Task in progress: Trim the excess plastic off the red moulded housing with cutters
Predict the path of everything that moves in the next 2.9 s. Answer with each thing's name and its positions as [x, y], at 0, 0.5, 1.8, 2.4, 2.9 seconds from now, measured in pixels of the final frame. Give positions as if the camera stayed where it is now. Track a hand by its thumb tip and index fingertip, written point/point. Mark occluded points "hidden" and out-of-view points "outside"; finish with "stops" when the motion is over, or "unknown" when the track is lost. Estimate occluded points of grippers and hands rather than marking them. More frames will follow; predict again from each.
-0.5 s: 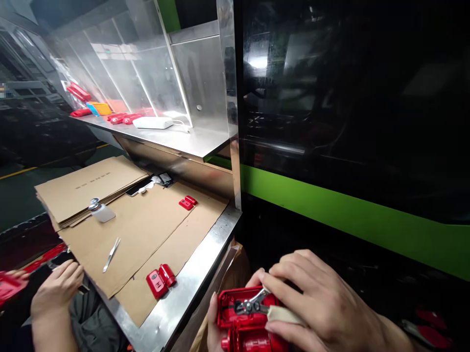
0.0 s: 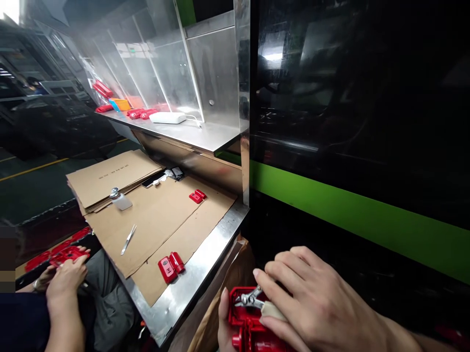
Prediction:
red moulded plastic housing: [253, 323] [257, 314] [250, 311] stops
cutters with cream handles: [261, 303] [267, 294] [255, 294] [258, 298] [260, 300]
left hand: [63, 253]/[75, 240] [78, 256]/[82, 235] [230, 300]/[228, 276] [231, 300]/[237, 276] [230, 297]/[238, 280]

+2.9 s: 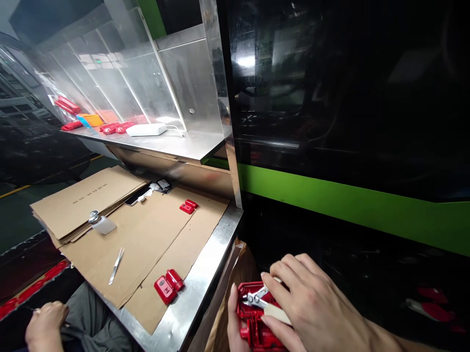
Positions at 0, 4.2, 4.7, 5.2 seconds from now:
red moulded plastic housing: [259, 317] [250, 283] [251, 284] [254, 276]
cutters with cream handles: [266, 302] hidden hidden [268, 282]
left hand: [236, 306]/[242, 287] [244, 283]/[248, 257] [245, 289]/[253, 258] [249, 269]/[253, 246]

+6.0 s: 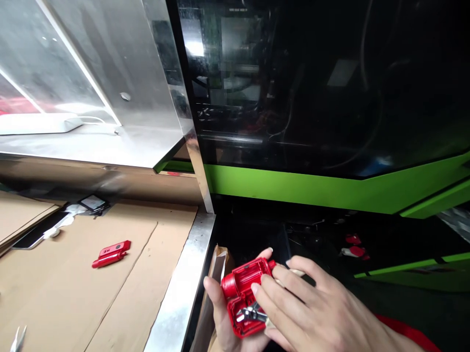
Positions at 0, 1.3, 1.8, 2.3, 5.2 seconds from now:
red moulded plastic housing: [248, 295] [258, 299] [266, 287] [260, 315] hidden
cutters with cream handles: [260, 316] [270, 318] [277, 331] [367, 338] [290, 291]
left hand: [209, 276]/[267, 253] [224, 274]/[274, 263] [244, 299]/[267, 265] [222, 334]/[260, 265] unknown
right hand: [275, 304]/[257, 293] [276, 329]/[269, 298] [276, 325]/[277, 325] [336, 287]/[345, 298] [294, 286]/[295, 291]

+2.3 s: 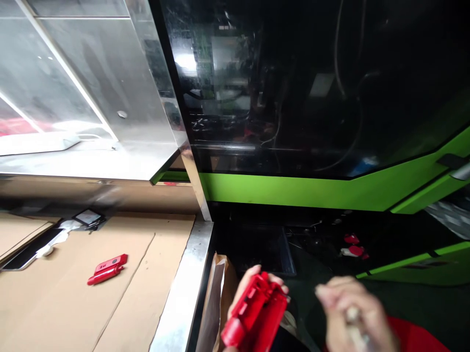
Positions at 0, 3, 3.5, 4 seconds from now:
red moulded plastic housing: [256, 315] hidden hidden [236, 277]
cutters with cream handles: [357, 330] [285, 290] [314, 290] [340, 260]
right hand: [327, 284]/[336, 293] [289, 286]/[289, 290] [291, 289]/[301, 297] [318, 262]/[323, 267]

